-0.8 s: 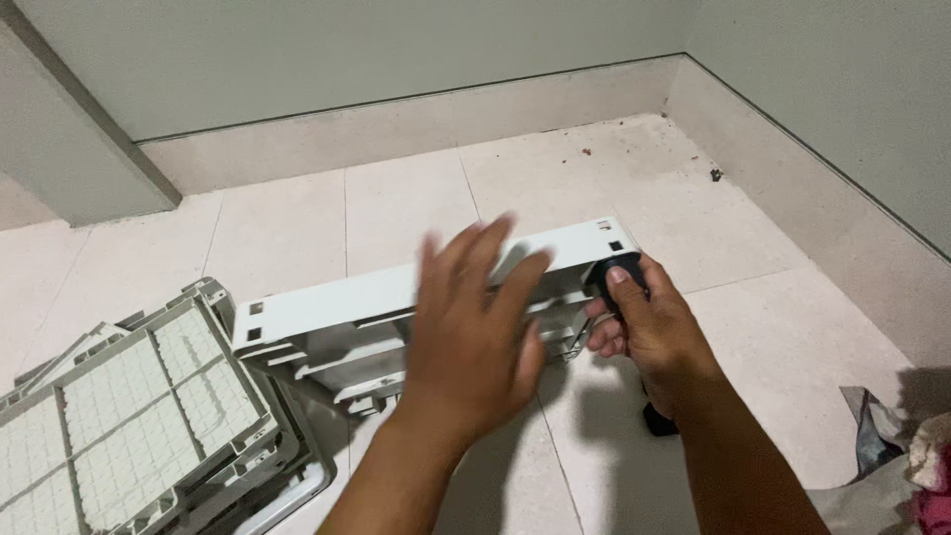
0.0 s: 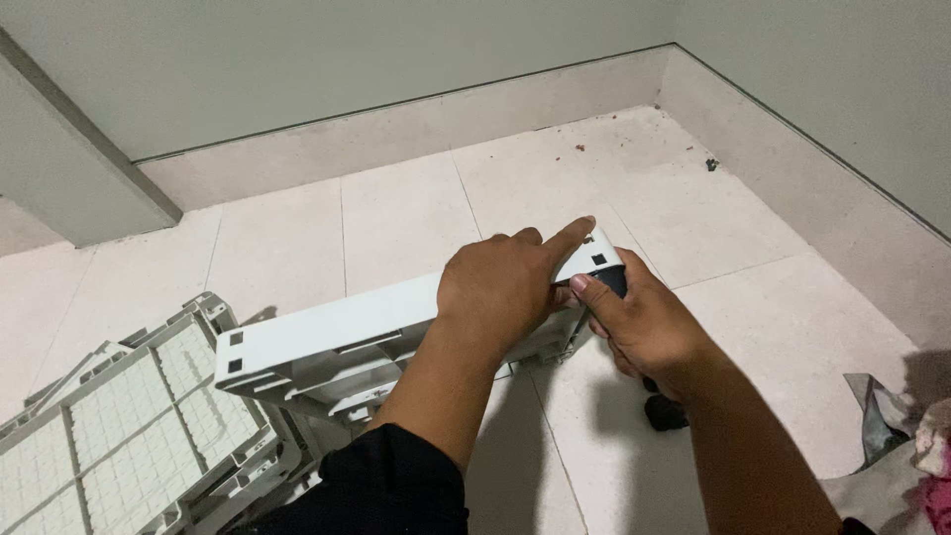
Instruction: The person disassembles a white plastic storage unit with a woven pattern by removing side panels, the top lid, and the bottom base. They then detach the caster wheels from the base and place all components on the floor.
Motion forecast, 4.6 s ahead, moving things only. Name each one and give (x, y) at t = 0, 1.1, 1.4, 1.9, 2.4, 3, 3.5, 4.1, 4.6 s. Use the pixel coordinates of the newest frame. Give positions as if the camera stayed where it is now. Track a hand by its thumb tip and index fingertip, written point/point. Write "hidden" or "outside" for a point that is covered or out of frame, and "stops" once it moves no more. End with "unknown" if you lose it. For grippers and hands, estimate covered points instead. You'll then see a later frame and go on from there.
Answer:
white plastic base panel: (416, 334) (424, 329) (414, 336) (422, 337) (404, 339) (423, 311) (421, 308) (410, 298) (432, 300)
black caster wheel: (608, 284) (607, 281) (600, 302) (602, 292) (599, 300) (603, 287) (600, 274) (686, 302) (734, 407)
left hand: (572, 300)/(581, 217) (589, 265)/(572, 233) (590, 262)/(572, 273) (600, 265)/(575, 264) (582, 273)/(558, 254) (574, 280)/(575, 222) (556, 268)/(566, 221) (530, 261)/(537, 205) (420, 288)/(409, 226)
right hand: (574, 273)/(586, 276) (583, 279)/(596, 254) (602, 285)/(588, 261) (575, 301)/(588, 269) (576, 309)/(601, 259) (574, 291)/(604, 268) (578, 277)/(601, 263) (680, 309)/(692, 298) (729, 413)/(754, 404)

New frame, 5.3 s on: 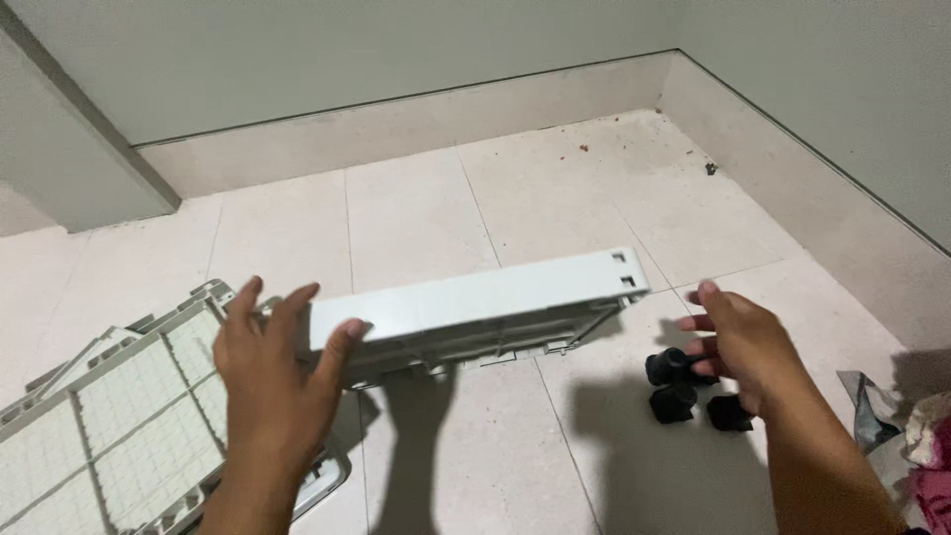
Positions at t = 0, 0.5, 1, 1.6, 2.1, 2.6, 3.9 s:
white plastic base panel: (464, 320) (508, 363) (485, 345) (480, 337) (477, 347) stops
left hand: (363, 326)/(311, 296) (421, 460)/(399, 389) (412, 451)/(424, 418) (422, 447)/(426, 418) (346, 402)/(359, 367) outside/(154, 391) (246, 382)/(324, 312)
right hand: (706, 290)/(691, 307) (673, 292)/(643, 332) (600, 362)/(619, 355) (585, 378)/(614, 357) (642, 315)/(630, 304) outside/(780, 303) (810, 285)/(740, 266)

